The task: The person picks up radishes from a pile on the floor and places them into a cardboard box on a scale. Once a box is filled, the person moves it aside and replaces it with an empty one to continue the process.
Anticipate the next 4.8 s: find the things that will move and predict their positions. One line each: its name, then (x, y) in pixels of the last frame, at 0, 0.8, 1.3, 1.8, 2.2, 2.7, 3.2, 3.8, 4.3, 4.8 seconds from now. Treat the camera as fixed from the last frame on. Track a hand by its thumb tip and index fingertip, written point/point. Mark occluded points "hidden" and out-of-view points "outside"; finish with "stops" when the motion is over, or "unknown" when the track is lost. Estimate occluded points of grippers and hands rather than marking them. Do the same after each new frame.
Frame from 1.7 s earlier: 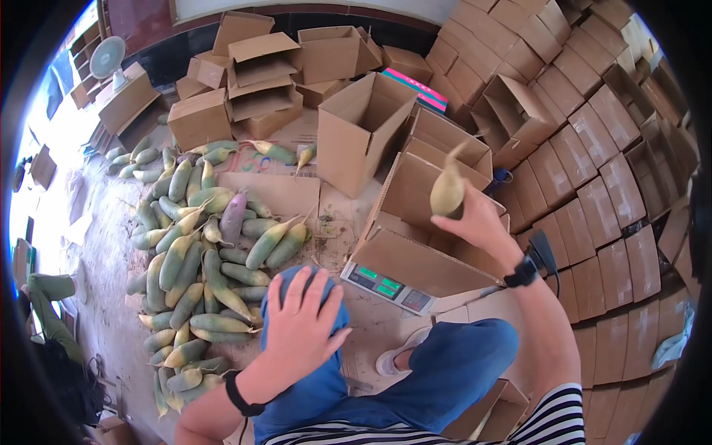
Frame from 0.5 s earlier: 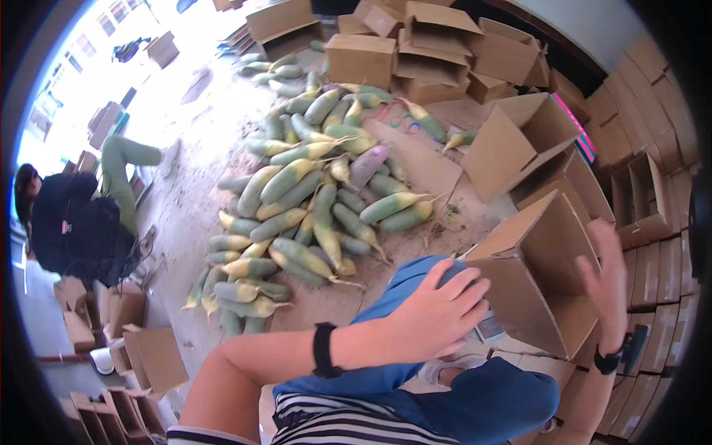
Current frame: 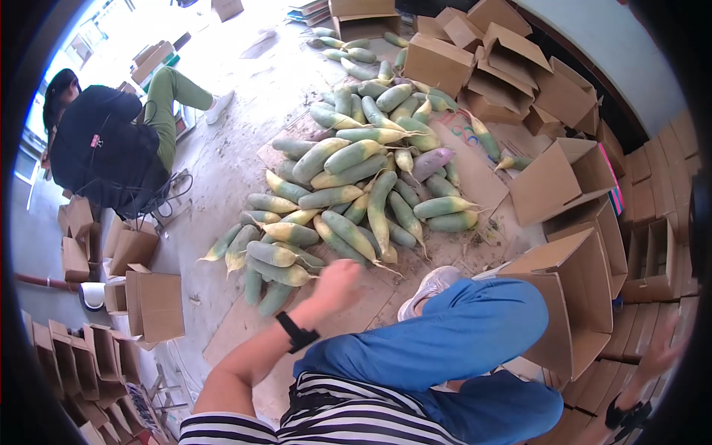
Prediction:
green radish with yellow tip: (273, 255) (349, 253) (564, 280) (618, 327) (561, 316) (578, 322) (600, 331) hidden hidden hidden
thick green radish: (280, 271) (280, 271) (280, 271) (300, 272) (353, 259) (528, 223) (603, 307) (550, 298) stops
left hand: (363, 289)/(360, 269) (360, 275)/(349, 235) (323, 283)/(317, 257) (297, 286)/(295, 262) (365, 274)/(357, 247) (551, 257)/(545, 187) (525, 337)/(554, 299) (532, 328)/(554, 295) (533, 336)/(553, 302) (384, 273)/(373, 268)

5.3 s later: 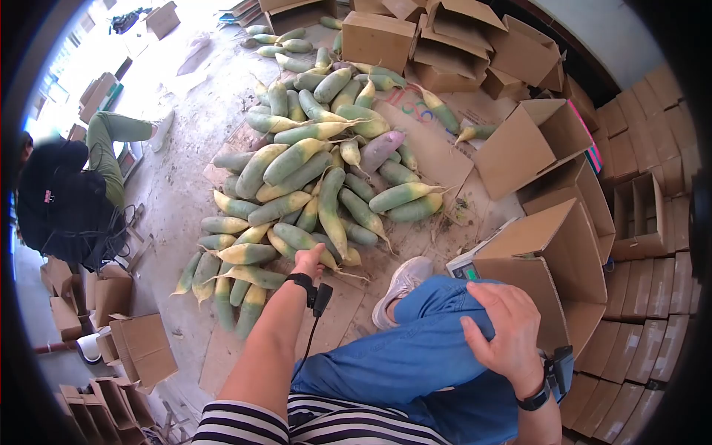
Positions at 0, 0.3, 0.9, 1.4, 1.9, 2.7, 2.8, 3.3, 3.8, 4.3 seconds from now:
pale green radish with long root: (303, 241) (309, 256) (607, 239) (565, 276) hidden hidden hidden hidden hidden hidden
long curved green radish: (329, 209) (329, 209) (329, 209) (329, 209) (329, 209) (329, 209) (330, 205) (346, 233) (593, 217) (569, 286)
left hand: (324, 242)/(318, 254) (310, 258)/(314, 265) (557, 363)/(559, 287) (481, 344)/(517, 298) (492, 351)/(526, 304) (338, 227)/(315, 229) (341, 227)/(319, 228) (341, 254)/(350, 259) (572, 271)/(581, 211) (561, 284)/(573, 273)
right hand: (467, 320)/(476, 287) (467, 320)/(474, 290) (565, 323)/(611, 260) (562, 296)/(571, 280) (574, 295)/(578, 277) (481, 314)/(488, 283) (483, 312)/(489, 282) (489, 320)/(494, 297) (476, 353)/(490, 328) (507, 346)/(508, 338)

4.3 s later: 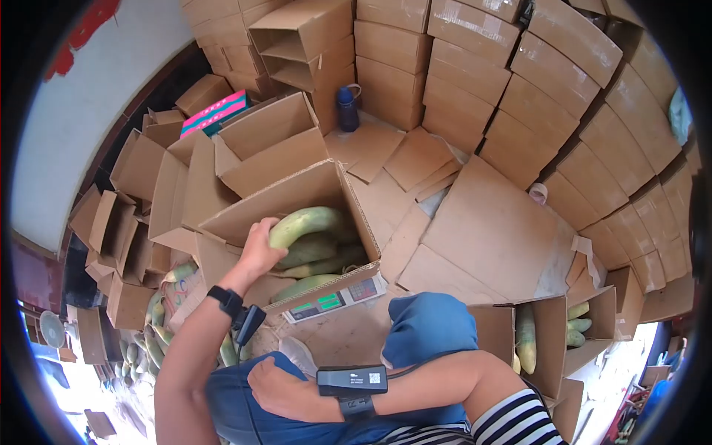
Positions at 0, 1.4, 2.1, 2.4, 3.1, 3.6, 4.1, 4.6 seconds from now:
long curved green radish: (303, 221) (293, 236) stops
green and yellow radish with thin root: (198, 409) (198, 409) (211, 406) (212, 402) (262, 257) (270, 285) stops
left hand: (282, 253)/(277, 226) (221, 434)/(208, 436) (221, 413)/(227, 417) (222, 433)/(227, 427) (248, 414)/(215, 392) (246, 411)/(214, 390) (249, 422)/(213, 396) (289, 429)/(283, 428)
right hand: (274, 394)/(273, 385) (247, 436)/(234, 426) (243, 435)/(230, 426) (243, 434)/(218, 432) (289, 266)/(278, 233) (282, 266)/(280, 247) (214, 417)/(192, 401) (223, 421)/(209, 409)

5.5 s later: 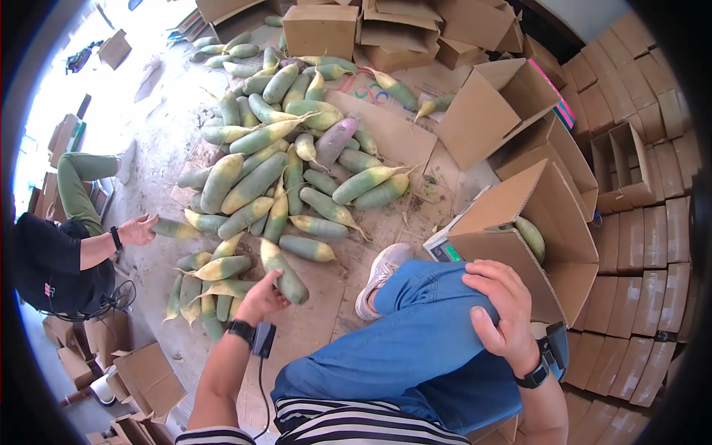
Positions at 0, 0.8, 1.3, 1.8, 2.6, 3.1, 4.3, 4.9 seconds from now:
plump green and yellow radish: (284, 270) (612, 219) (515, 268) stops
green radish with yellow end: (224, 268) hidden hidden hidden hidden hidden (238, 270) (445, 250)
left hand: (277, 270)/(284, 279) (509, 349)/(543, 299) (487, 328)/(515, 290) (483, 329)/(512, 293) (478, 326)/(510, 296) (373, 246)/(368, 225) (227, 291)/(219, 288) (424, 348)/(416, 302)
right hand: (475, 310)/(473, 281) (609, 262)/(628, 227) (537, 264)/(542, 251) (587, 324)/(597, 310) (553, 347)/(558, 337) (552, 350)/(555, 340) (546, 334)/(549, 325) (498, 385)/(519, 316)

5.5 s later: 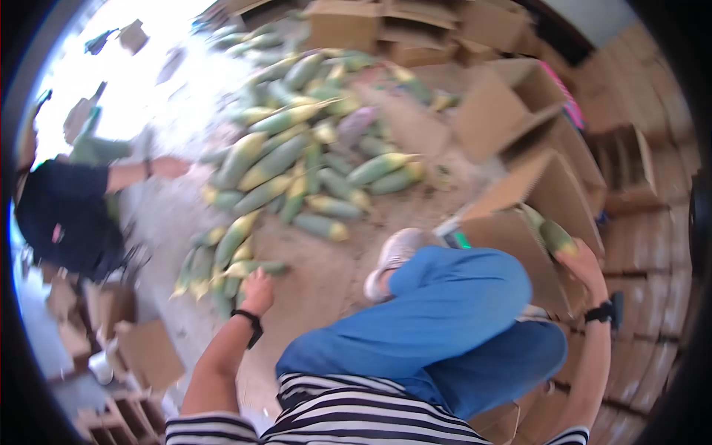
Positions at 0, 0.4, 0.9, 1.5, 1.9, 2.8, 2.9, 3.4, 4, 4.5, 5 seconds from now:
green radish with yellow end: (554, 236) (537, 227) (518, 217) stops
yellowish green tapered radish: (258, 268) (259, 270) (370, 238) (568, 232) (542, 257) stops
long green radish with yellow tip: (379, 168) (379, 168) (379, 168) (379, 168) (379, 167) (461, 178) (505, 225) (555, 340) (544, 216) (538, 205) (538, 205)
left hand: (271, 288)/(270, 277) (260, 274)/(261, 259) (368, 268)/(365, 235) (376, 204)/(369, 186) (360, 186)/(356, 165) (456, 225)/(479, 187) (509, 252)/(557, 220) (583, 342)/(612, 358) (471, 277)/(490, 242) (485, 279)/(504, 244) (528, 287)/(535, 267)
right hand: (560, 254)/(568, 240) (567, 262)/(568, 243) (508, 295)/(505, 254) (581, 263)/(598, 242) (552, 336)/(565, 314) (546, 365)/(557, 351) (580, 378)/(587, 358) (561, 399)/(595, 371) (566, 235)/(576, 227) (584, 306)/(595, 284) (543, 338)/(553, 321)

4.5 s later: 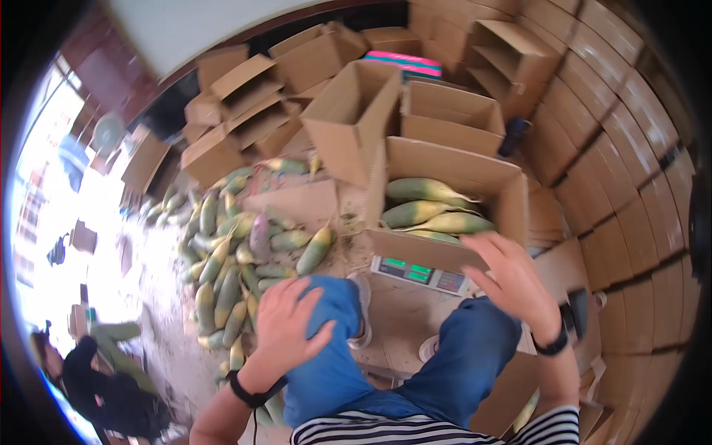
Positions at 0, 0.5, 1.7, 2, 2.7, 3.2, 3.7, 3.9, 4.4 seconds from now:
green radish with pointed yellow tip: (315, 251) (315, 251) (314, 279) (334, 260) (425, 213) (414, 222) stops
left hand: (328, 321)/(316, 291) (338, 317)/(346, 293) (315, 307)/(311, 297) (322, 319)/(310, 273) (357, 332)/(345, 280) (348, 327)/(335, 280) (343, 327)/(330, 284) stops
right hand: (472, 272)/(470, 242) (461, 323)/(461, 301) (468, 307)/(471, 288) (467, 309)/(471, 278) (452, 226)/(439, 196) (485, 298)/(487, 275) (487, 315)/(488, 300) (486, 314)/(488, 300) (461, 243)/(460, 228)

